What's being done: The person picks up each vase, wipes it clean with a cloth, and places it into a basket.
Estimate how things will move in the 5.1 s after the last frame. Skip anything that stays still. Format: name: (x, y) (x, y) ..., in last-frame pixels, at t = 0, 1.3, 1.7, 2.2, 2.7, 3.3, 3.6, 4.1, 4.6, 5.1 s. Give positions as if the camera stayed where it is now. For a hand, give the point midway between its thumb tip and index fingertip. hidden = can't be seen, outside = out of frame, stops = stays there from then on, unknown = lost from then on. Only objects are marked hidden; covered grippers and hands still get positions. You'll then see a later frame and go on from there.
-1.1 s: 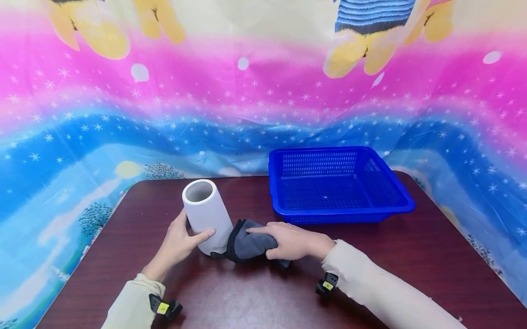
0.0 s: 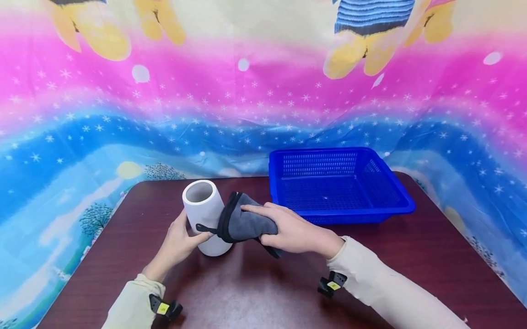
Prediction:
dark gray cloth with black trim: (245, 221) (226, 207) (225, 207) (228, 211) (229, 212) (231, 214) (231, 215) (233, 219) (234, 222) (237, 226)
right hand: (252, 223) (235, 210) (234, 212) (234, 215) (235, 217) (235, 219) (236, 220) (236, 224) (238, 228) (241, 232)

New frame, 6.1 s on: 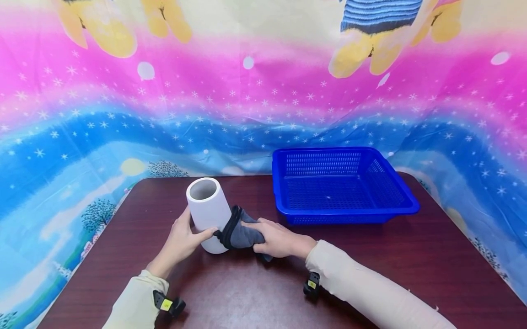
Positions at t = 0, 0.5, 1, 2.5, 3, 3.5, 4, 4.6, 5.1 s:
dark gray cloth with black trim: (243, 231) (246, 237) (246, 242) (254, 245) (258, 238) (259, 235) (255, 226) (248, 215) (239, 209)
right hand: (248, 237) (251, 244) (252, 248) (260, 248) (263, 241) (264, 237) (260, 228) (255, 219) (247, 213)

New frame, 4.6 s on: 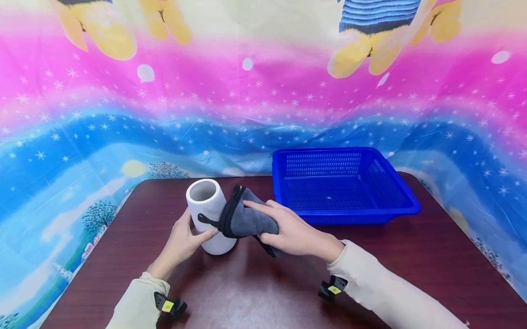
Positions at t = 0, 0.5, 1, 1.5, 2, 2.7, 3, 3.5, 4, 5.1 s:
dark gray cloth with black trim: (248, 216) (239, 209) (229, 205) (224, 205) (225, 206) (227, 210) (229, 213) (230, 214) (231, 216) (234, 219)
right hand: (254, 220) (246, 214) (236, 208) (234, 208) (232, 210) (234, 213) (236, 216) (237, 218) (237, 220) (239, 224)

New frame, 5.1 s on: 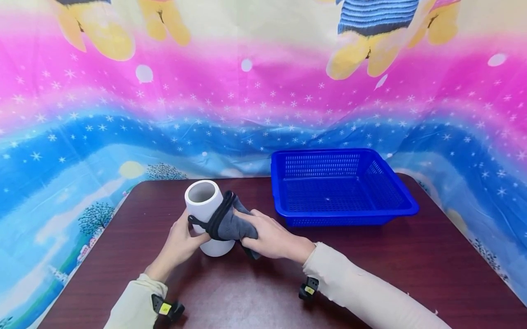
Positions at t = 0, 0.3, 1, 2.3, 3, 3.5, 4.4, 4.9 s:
dark gray cloth with black trim: (233, 220) (233, 221) (235, 223) (237, 229) (241, 235) (242, 236) (245, 246) (245, 247)
right hand: (238, 225) (238, 226) (239, 227) (242, 232) (247, 240) (247, 241) (252, 251) (252, 252)

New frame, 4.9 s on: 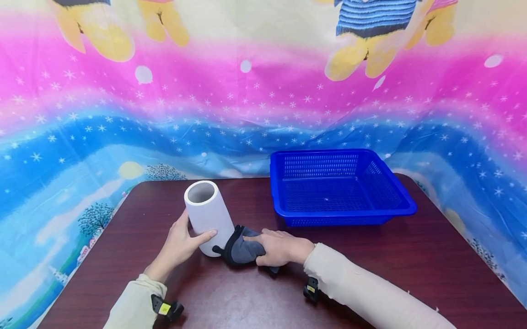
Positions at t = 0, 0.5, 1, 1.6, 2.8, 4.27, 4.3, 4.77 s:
dark gray cloth with black trim: (245, 247) (245, 246) (246, 247) (250, 245) (267, 247) (301, 259) (301, 260) (308, 263)
right hand: (251, 252) (252, 252) (253, 251) (257, 249) (272, 249) (304, 260) (305, 260) (312, 263)

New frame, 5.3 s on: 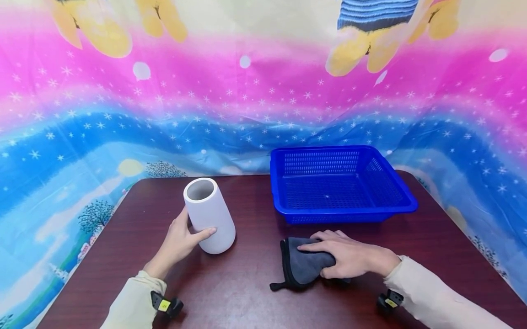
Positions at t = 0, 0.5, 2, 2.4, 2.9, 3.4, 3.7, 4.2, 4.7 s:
right hand: (311, 262) (305, 253) (305, 260) (306, 258) (313, 248) (326, 238) (335, 229) (349, 215) (360, 211)

